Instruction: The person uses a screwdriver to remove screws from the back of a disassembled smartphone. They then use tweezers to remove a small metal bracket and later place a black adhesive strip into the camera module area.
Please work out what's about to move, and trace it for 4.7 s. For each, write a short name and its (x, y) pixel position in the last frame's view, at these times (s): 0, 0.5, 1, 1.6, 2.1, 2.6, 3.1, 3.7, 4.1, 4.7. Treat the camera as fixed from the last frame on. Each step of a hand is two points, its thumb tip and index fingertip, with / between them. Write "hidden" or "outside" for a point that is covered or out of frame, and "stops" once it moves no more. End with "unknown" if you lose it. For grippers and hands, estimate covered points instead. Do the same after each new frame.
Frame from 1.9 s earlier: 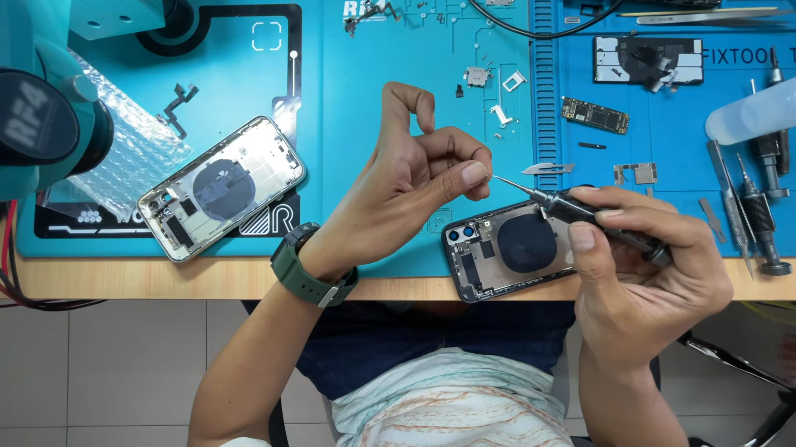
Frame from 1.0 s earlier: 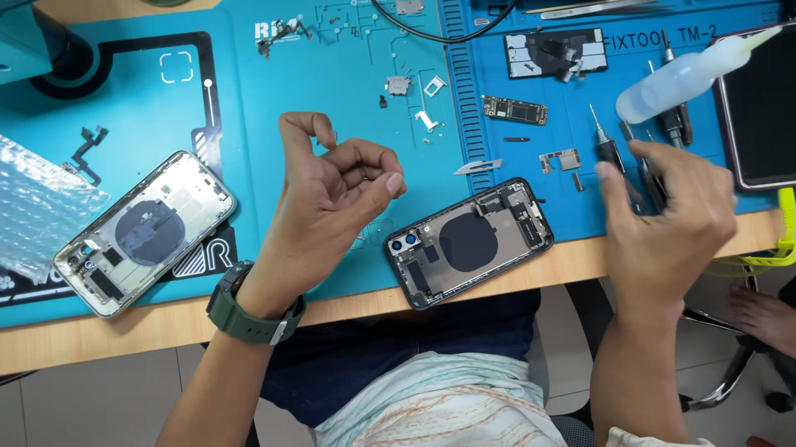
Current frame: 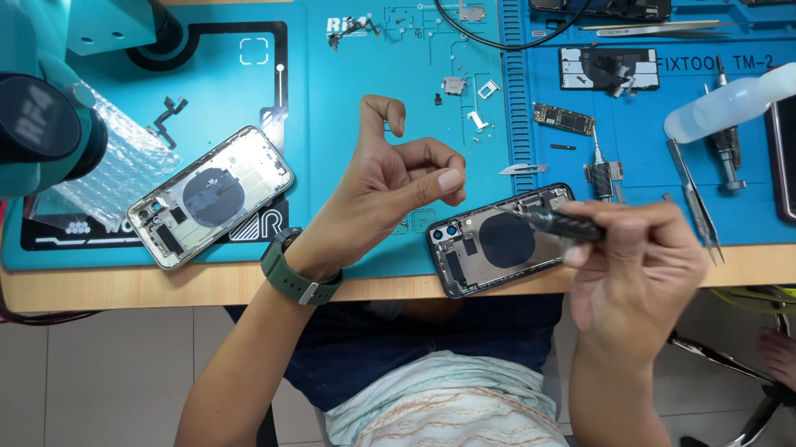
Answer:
black precision screwdriver: (570, 226) (548, 210) (551, 211) (550, 208) (548, 210) (546, 202) (540, 200) (542, 243) (513, 250) (490, 239)
left hand: (451, 178)/(405, 142) (454, 182)/(410, 146) (456, 183)/(411, 148) (459, 183)/(414, 149) (462, 182)/(412, 148) (469, 181)/(414, 147) (464, 189)/(431, 143) (479, 306)/(447, 232) (475, 291)/(435, 229) (478, 294)/(435, 231)
right hand: (627, 223)/(605, 229) (580, 219)/(612, 220) (570, 217)/(603, 219) (573, 218)/(605, 220) (569, 211)/(597, 216) (542, 206)/(583, 213) (547, 203)/(587, 212) (546, 259)/(586, 264) (515, 273)/(551, 277) (499, 269)/(527, 266)

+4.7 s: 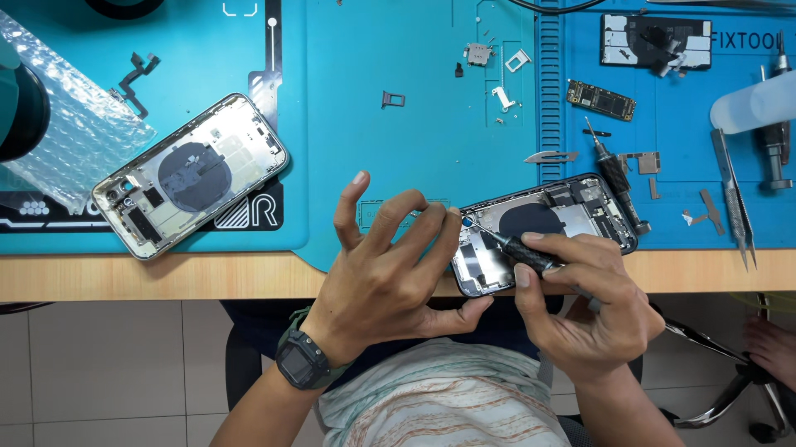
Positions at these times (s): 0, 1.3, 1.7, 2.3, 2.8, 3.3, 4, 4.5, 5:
black precision screwdriver: (532, 258) (529, 257) (528, 257) (500, 249) (485, 256) (482, 250) (490, 256) (483, 253) (494, 256)
left hand: (498, 304)/(450, 228) (497, 304)/(448, 224) (497, 304)/(448, 224) (496, 296)/(448, 223) (492, 299)/(446, 222) stops
right hand: (520, 274)/(553, 274) (515, 268)/(548, 273) (512, 268)/(545, 275) (498, 260)/(510, 257) (492, 272)/(493, 244) (486, 265)/(493, 238) (486, 270)/(503, 232) (481, 268)/(491, 236) (502, 268)/(498, 242)

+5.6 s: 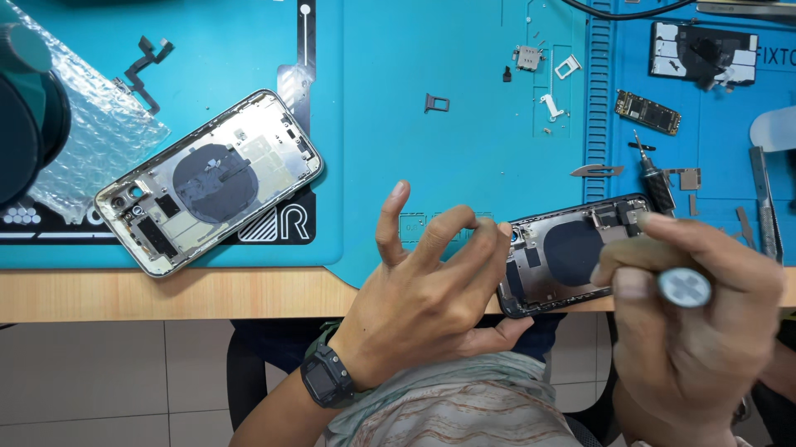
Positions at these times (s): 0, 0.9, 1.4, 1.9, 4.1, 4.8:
black precision screwdriver: (672, 279) (559, 239) (545, 243) (535, 244) (712, 230) (712, 230)
metal tweezers: (766, 209) (766, 209) (766, 209) (766, 209) (766, 209) (757, 277)
left hand: (541, 323)/(491, 247) (534, 312)/(491, 252) (534, 314)/(493, 240) (531, 313)/(494, 238) (542, 322)/(506, 238) (548, 310)/(507, 240)
right hand: (629, 266)/(663, 224) (534, 230)/(537, 232) (533, 223)/(536, 228) (538, 225)/(545, 230) outside outside/(741, 258)

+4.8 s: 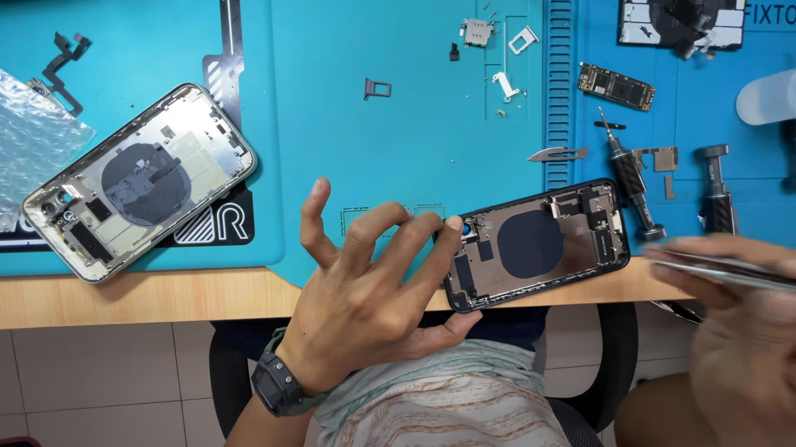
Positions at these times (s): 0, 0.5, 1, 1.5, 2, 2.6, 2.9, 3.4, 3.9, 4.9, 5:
black phone housing: (534, 246) (516, 240) (504, 244) (503, 246) (507, 243) (508, 246) (506, 245) (506, 246) (492, 263) (493, 271) (493, 272)
metal tweezers: (728, 269) (592, 231) (577, 229) (579, 230) (577, 245) (580, 262) (582, 258) (573, 236) (577, 207) (563, 181) (564, 175)
left hand: (488, 311)/(450, 236) (480, 293)/(452, 230) (470, 291)/(445, 231) (472, 295)/(445, 231) (472, 295)/(445, 231) (474, 294)/(445, 230) (471, 294)/(444, 230) (471, 293)/(442, 232) (478, 322)/(437, 227) (484, 326)/(433, 235) (484, 328)/(432, 233)
right hand: (770, 286)/(716, 248) (518, 237)/(552, 217) (510, 235)/(548, 215) (501, 232)/(542, 217) (507, 239)/(545, 232) (508, 245)/(533, 236) (506, 241)/(532, 235) (500, 237)/(545, 220) (491, 213)/(530, 203) (493, 206)/(519, 185) (493, 203)/(518, 182)

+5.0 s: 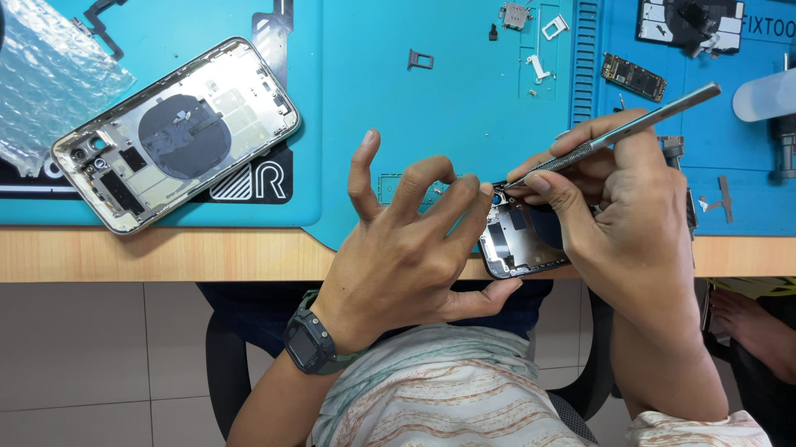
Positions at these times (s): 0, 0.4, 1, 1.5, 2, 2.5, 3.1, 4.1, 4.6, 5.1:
black phone housing: (536, 232) (536, 232) (544, 218) (553, 197) (552, 187) (553, 179) (549, 182) (577, 189) (591, 200) (598, 197)
metal tweezers: (614, 137) (613, 143) (630, 189) (639, 211) (625, 217) (623, 234) (617, 224) hidden hidden hidden
left hand: (527, 284)/(474, 197) (524, 284)/(475, 197) (518, 271)/(492, 174) (512, 252)/(488, 203) (514, 233)/(483, 212) (498, 214)/(483, 209) (496, 209)/(481, 212) (536, 260)/(481, 207) (549, 266)/(487, 211) (549, 264)/(485, 201)
right hand: (536, 169)/(563, 148) (534, 170)/(560, 152) (543, 189)/(584, 180) (579, 204)/(619, 184) (555, 213)/(588, 196) (551, 230)/(586, 211) (546, 229)/(582, 200) (718, 264)/(774, 257) unknown

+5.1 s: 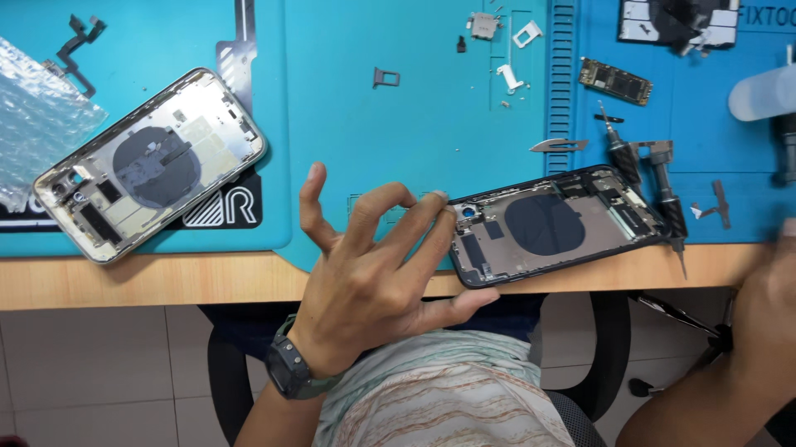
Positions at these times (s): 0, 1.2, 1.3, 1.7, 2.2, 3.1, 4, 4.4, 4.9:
black precision screwdriver: (670, 211) (760, 218) outside outside (553, 291) (511, 270) (506, 269) (504, 269) (517, 275)
black phone housing: (552, 225) (548, 238) (545, 234) (549, 238) (540, 233) (518, 223) stops
left hand: (503, 295)/(442, 228) (494, 300)/(445, 231) (493, 300)/(444, 233) (495, 304)/(447, 232) (494, 303)/(448, 202) (482, 296)/(448, 197) (483, 296)/(447, 195) (483, 296)/(446, 194) (492, 295)/(447, 192)

